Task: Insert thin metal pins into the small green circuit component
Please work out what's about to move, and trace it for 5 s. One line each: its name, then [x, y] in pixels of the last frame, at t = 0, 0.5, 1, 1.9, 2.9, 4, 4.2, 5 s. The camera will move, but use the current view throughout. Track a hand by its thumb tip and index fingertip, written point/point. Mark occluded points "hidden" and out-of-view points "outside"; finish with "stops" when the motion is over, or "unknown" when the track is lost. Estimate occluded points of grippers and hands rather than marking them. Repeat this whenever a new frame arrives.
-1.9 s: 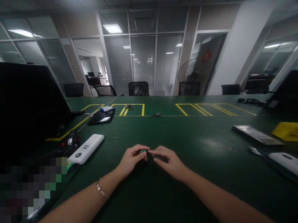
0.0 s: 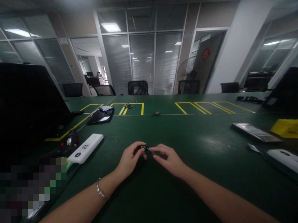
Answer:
small green circuit component in black casing: [144, 148] [144, 149] [144, 150] [144, 149] [143, 147] [146, 162] [148, 160] [149, 156]
left hand: [144, 149]/[147, 145] [144, 149]/[148, 146] [144, 149]/[147, 147] [144, 149]/[147, 146] [142, 147]/[146, 145] [153, 167]/[147, 159] [152, 169]/[148, 161] [151, 164]/[153, 151]
right hand: [154, 156]/[149, 149] [154, 157]/[149, 151] [154, 158]/[149, 151] [154, 157]/[149, 151] [155, 154]/[150, 148] [155, 163]/[152, 154] [154, 165]/[150, 156] [154, 159]/[153, 153]

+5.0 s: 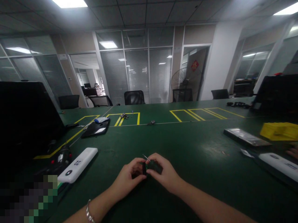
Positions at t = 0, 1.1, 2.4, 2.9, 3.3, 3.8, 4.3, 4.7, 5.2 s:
small green circuit component in black casing: [144, 168] [143, 168] [138, 159] [138, 160] stops
left hand: [146, 177]/[148, 163] [147, 171]/[147, 166] [138, 162]/[141, 156] [138, 163]/[142, 157] [139, 162]/[141, 158] [138, 164]/[139, 157] [139, 164]/[141, 158] stops
right hand: [149, 171]/[147, 165] [148, 175]/[144, 169] [150, 167]/[144, 159] [149, 169]/[143, 161] stops

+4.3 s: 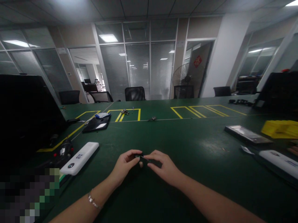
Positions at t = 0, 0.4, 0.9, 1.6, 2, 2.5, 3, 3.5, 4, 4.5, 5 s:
left hand: [140, 158]/[142, 152] [141, 157]/[142, 153] [140, 157]/[143, 154] [140, 158]/[143, 155] [140, 160]/[141, 157] [141, 159]/[142, 157] [141, 161]/[142, 158] [141, 162]/[141, 159] [141, 162]/[142, 158] [140, 161]/[141, 158] [138, 154]/[136, 149]
right hand: [149, 165]/[143, 158] [150, 164]/[144, 156] [150, 164]/[144, 156] [149, 165]/[143, 156] [149, 167]/[142, 159] [148, 166]/[142, 158] [148, 168]/[142, 159] [148, 169]/[142, 163] [148, 168]/[143, 164] [148, 170]/[144, 166] [149, 168]/[143, 163]

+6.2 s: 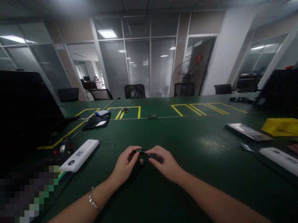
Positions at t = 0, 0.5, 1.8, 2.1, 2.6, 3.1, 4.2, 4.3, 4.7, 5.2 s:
small green circuit component in black casing: [139, 151] [138, 153] [142, 166] [143, 164] [142, 166] [142, 164] [143, 159] [143, 157] [143, 160] [143, 160]
left hand: [138, 153]/[142, 149] [138, 154]/[142, 150] [144, 163]/[148, 166] [144, 161]/[148, 162] [147, 170]/[145, 164] [145, 170]/[145, 161] [144, 165]/[145, 154] [143, 163]/[145, 151] [147, 167]/[148, 156] [148, 167]/[148, 157]
right hand: [151, 159]/[145, 154] [150, 161]/[144, 155] [150, 158]/[146, 153] [150, 159]/[146, 154] [153, 163]/[147, 157] [151, 168]/[148, 158] [149, 166]/[148, 158] stops

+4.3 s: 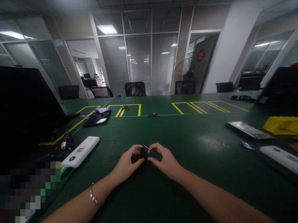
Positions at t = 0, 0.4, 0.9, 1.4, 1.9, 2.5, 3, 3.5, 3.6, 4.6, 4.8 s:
small green circuit component in black casing: [143, 154] [143, 157] [143, 157] [143, 157] [145, 156] [143, 152] [140, 151] stops
dark-handled tool with thin metal tip: [153, 153] [151, 155] [151, 156] [150, 159] [153, 153] [152, 153] [151, 154] stops
left hand: [143, 160]/[145, 148] [147, 163]/[148, 153] [147, 164]/[148, 154] [147, 159]/[148, 154] [147, 160]/[149, 154] [142, 153]/[146, 149] [139, 149]/[142, 146] [138, 149]/[141, 146] [138, 149]/[141, 146] [141, 153]/[143, 147] [141, 152]/[141, 148]
right hand: [150, 160]/[149, 152] [149, 161]/[147, 154] [149, 161]/[147, 154] [148, 163]/[144, 157] [151, 157]/[149, 153] [150, 157]/[147, 153] [150, 158]/[143, 151] stops

